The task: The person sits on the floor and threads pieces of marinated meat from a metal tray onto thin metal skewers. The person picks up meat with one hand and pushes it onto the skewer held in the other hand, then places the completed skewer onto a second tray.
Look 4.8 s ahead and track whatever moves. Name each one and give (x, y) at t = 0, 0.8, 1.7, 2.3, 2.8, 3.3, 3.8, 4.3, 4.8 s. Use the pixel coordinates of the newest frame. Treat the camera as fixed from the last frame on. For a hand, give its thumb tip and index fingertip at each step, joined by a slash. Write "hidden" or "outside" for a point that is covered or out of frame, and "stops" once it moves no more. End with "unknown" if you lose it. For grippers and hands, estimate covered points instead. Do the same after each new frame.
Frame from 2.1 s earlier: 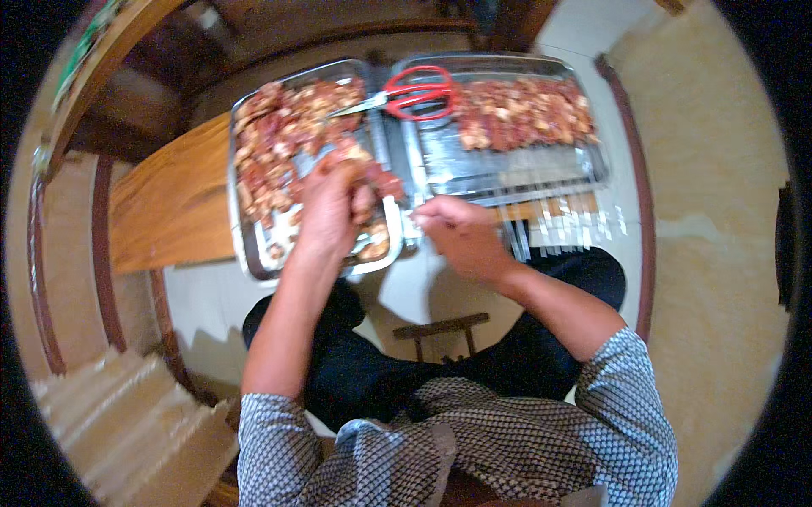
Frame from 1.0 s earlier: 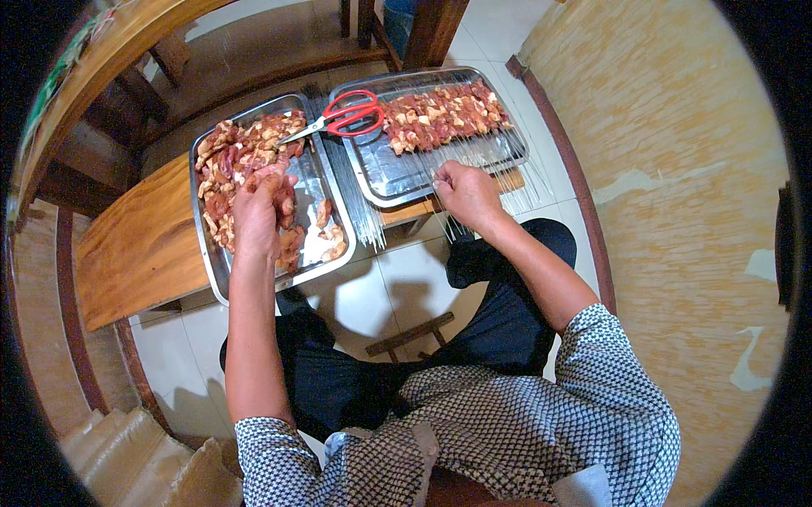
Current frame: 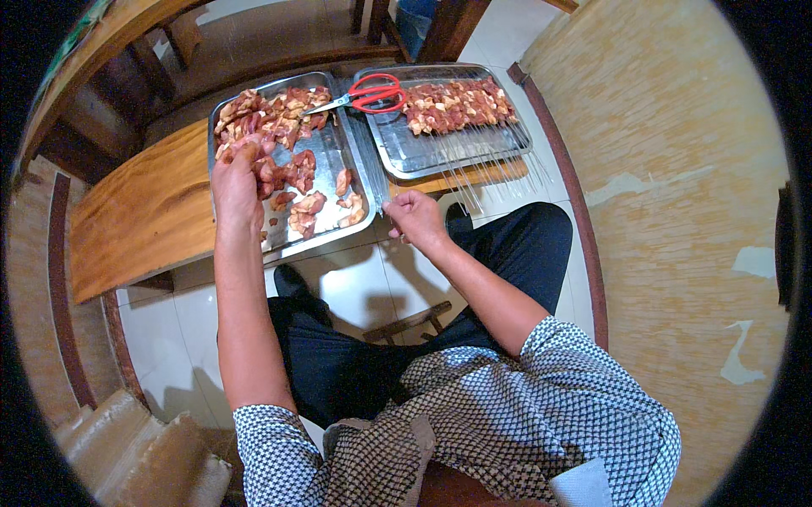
thin metal skewer: hidden (392, 193) (403, 203) (393, 210) (445, 261) (582, 234) (547, 251) (558, 292) (588, 311)
left hand: (253, 141)/(259, 138) (262, 142)/(269, 142) (268, 146)/(274, 144) (277, 146)/(281, 148) (274, 143)/(279, 143) (271, 150)/(275, 149) (275, 149)/(279, 150) (276, 148)/(279, 140) (275, 147)/(278, 142)
right hand: (389, 206)/(393, 210) (405, 215)/(406, 217) (414, 233)/(413, 238) (405, 227)/(405, 234) (460, 287)/(459, 289) (643, 241)/(638, 240) (565, 176)/(558, 169) (571, 255)/(563, 246) (617, 283)/(604, 290)

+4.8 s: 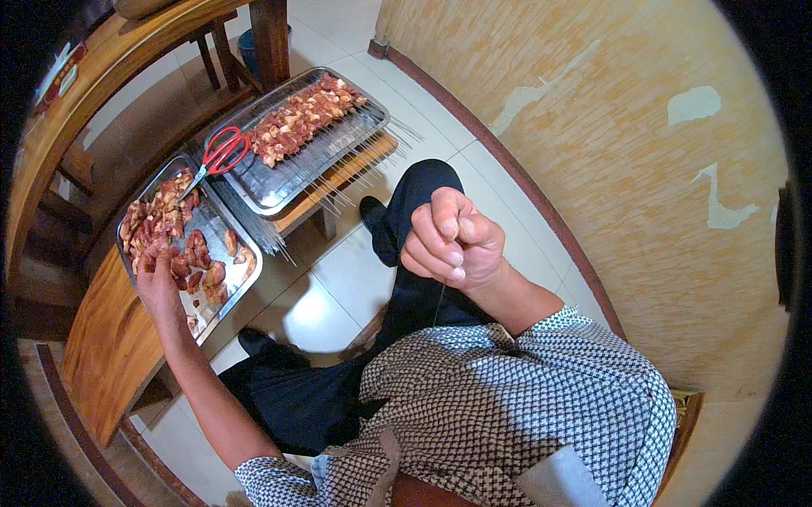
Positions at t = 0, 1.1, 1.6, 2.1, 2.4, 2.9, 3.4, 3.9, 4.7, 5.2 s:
thin metal skewer: (448, 266) (236, 257) (248, 220) (253, 206) (257, 227) (245, 244) (247, 236) stops
red piece of lean meat: hidden hidden hidden (167, 264) (164, 256) (163, 244) (167, 232) (176, 227) stops
left hand: (162, 245)/(164, 239) (153, 252)/(162, 248) (154, 258)/(157, 261) (171, 265)/(166, 264) (153, 252)/(166, 247) (169, 238)/(174, 228) (168, 226)/(178, 217) (174, 225)/(186, 217) (178, 221)/(188, 214) (183, 220)/(192, 213)
right hand: (471, 221)/(459, 236) (241, 257)/(244, 259) (256, 214)/(259, 217) (268, 207)/(272, 211) (266, 226)/(272, 229) (265, 242)/(269, 243) (266, 236)/(271, 236) (269, 237)/(274, 237) (266, 237)/(271, 239) (264, 238)/(268, 239)

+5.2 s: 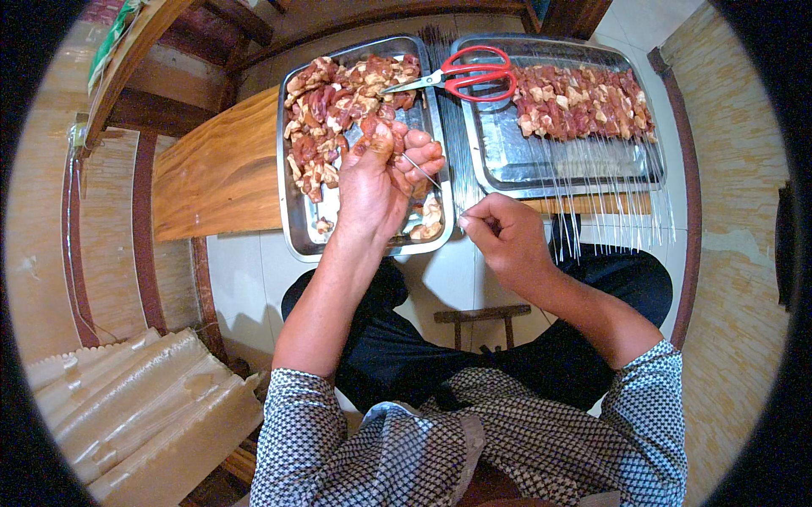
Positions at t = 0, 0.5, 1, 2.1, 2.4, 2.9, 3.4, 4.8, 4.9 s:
thin metal skewer: (454, 207) (455, 206) (455, 207) (456, 202) (455, 198) (457, 203) (488, 180) (479, 190) (479, 189)
red piece of lean meat: (374, 128) (397, 142) (401, 150) (403, 150) (411, 152) (398, 147) (466, 141) (462, 169) (462, 172)
left hand: (382, 130)/(399, 129) (384, 124)/(412, 124) (375, 120)/(398, 122) (378, 121)/(402, 121) (384, 119)/(410, 123) (376, 120)/(402, 120) (303, 142)/(319, 142) (330, 186)/(319, 174) (338, 180)/(328, 171)
right hand: (470, 219)/(473, 221) (468, 220)/(473, 222) (469, 220)/(473, 218) (469, 215)/(477, 218) (469, 213)/(476, 214) (469, 223)/(481, 230) (498, 203)/(507, 208) (492, 218)/(501, 220) (492, 220)/(501, 222)

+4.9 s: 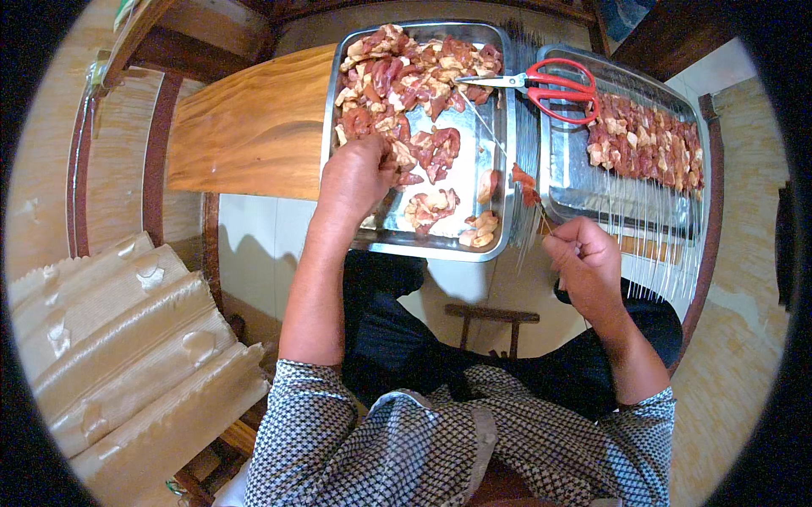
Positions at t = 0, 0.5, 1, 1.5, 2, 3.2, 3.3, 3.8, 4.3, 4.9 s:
thin metal skewer: (539, 209) (539, 220) (538, 225) (537, 226) (535, 229) (513, 227) (513, 226) (516, 222) (512, 216) (511, 215)
red piece of lean meat: (525, 186) (523, 190) (524, 192) (520, 193) (515, 196) (498, 202) (496, 197) stops
pink meat piece with white fat: hidden hidden (380, 108) (385, 115) (390, 122) (420, 104) (421, 103) (427, 100) (436, 102) (435, 108)
left hand: (387, 161)/(377, 149) (396, 110)/(390, 97) (379, 115)/(385, 100) (373, 148)/(375, 143) (384, 122)/(398, 120) (412, 104)/(432, 103) (410, 103)/(431, 102) (415, 100)/(437, 101) (430, 103)/(453, 109) (416, 90)/(441, 90)
right hand: (546, 243)/(553, 247) (545, 249)/(552, 253) (546, 253)/(553, 255) (544, 254)/(554, 256) (542, 258)/(548, 257) (529, 260)/(534, 255) (528, 257)/(533, 249) (527, 251)/(534, 250) (522, 242)/(528, 244) (521, 245)/(527, 243)

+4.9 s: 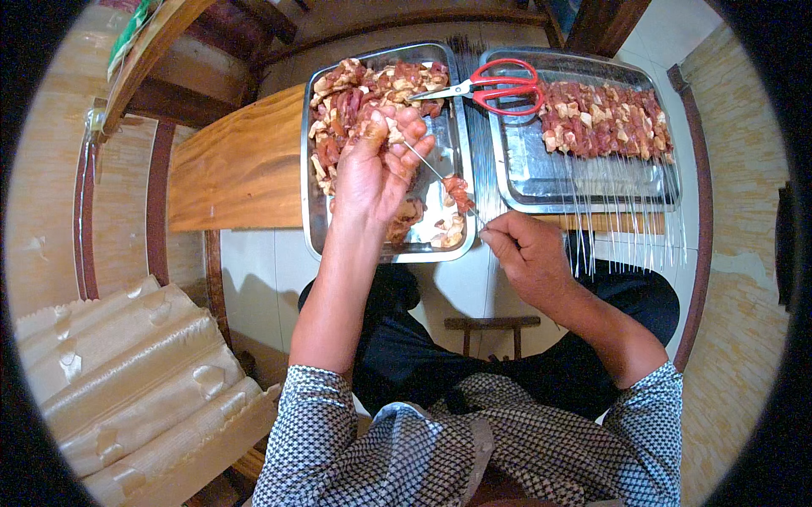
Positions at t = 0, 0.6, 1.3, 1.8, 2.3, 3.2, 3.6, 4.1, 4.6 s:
thin metal skewer: (472, 212) (474, 210) (475, 206) (480, 214) (479, 213) (486, 195) (483, 196) (483, 198) (490, 187)
red piece of lean meat: (458, 193) (458, 191) (457, 187) (465, 194) (463, 194) (468, 167) (466, 169) (465, 172) (475, 160)
pink meat piece with white fat: (388, 128) (391, 131) (395, 132) (399, 142) (403, 139) (446, 132) (440, 134) (442, 138) (456, 127)
left hand: (369, 115)/(391, 111) (371, 119)/(388, 116) (379, 124)/(405, 120) (371, 117)/(395, 117) (382, 114)/(406, 120) (436, 137)/(452, 137) (445, 141)/(459, 144) (438, 140)/(445, 146) (453, 146)/(460, 147)
right hand: (486, 237)/(493, 236) (487, 233)/(492, 231) (492, 223)/(497, 224) (493, 235)/(502, 232) (492, 236)/(500, 233) (496, 212)/(499, 212) (494, 213)/(498, 213) (493, 215)/(496, 216) (498, 205)/(499, 208)

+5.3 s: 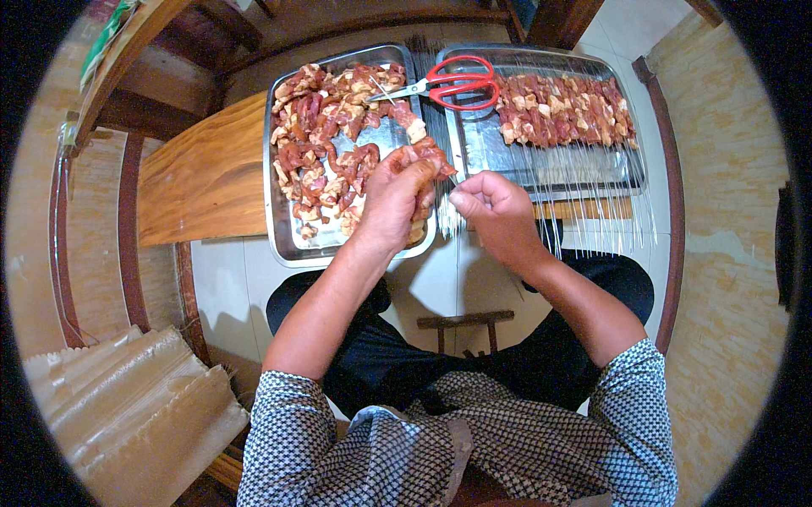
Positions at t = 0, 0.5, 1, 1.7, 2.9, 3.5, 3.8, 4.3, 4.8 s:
thin metal skewer: (450, 180) (442, 193) (438, 201) (444, 193) (450, 185) (446, 149) (526, 138) (587, 166) (558, 151)
red piece of lean meat: (433, 157) (424, 171) (418, 176) (425, 166) (430, 159) (424, 112) (507, 95) hidden hidden
pink meat piece with white fat: (409, 122) (395, 136) (388, 139) (395, 124) (400, 117) (393, 71) (484, 44) hidden hidden
left hand: (434, 158)/(437, 161) (386, 133)/(386, 135) (378, 132)/(380, 132) (417, 161)/(427, 166) (442, 173)/(443, 176) (432, 151)/(431, 167) (374, 138)/(379, 147) (353, 133)/(358, 139) (346, 133)/(356, 141)
right hand: (454, 196)/(458, 200) (451, 210)/(455, 213) (445, 214)/(454, 217) (453, 207)/(457, 209) (453, 200)/(459, 203) (473, 190)/(466, 197) (544, 181)/(529, 187) (591, 190)/(592, 192) (553, 182)/(566, 180)

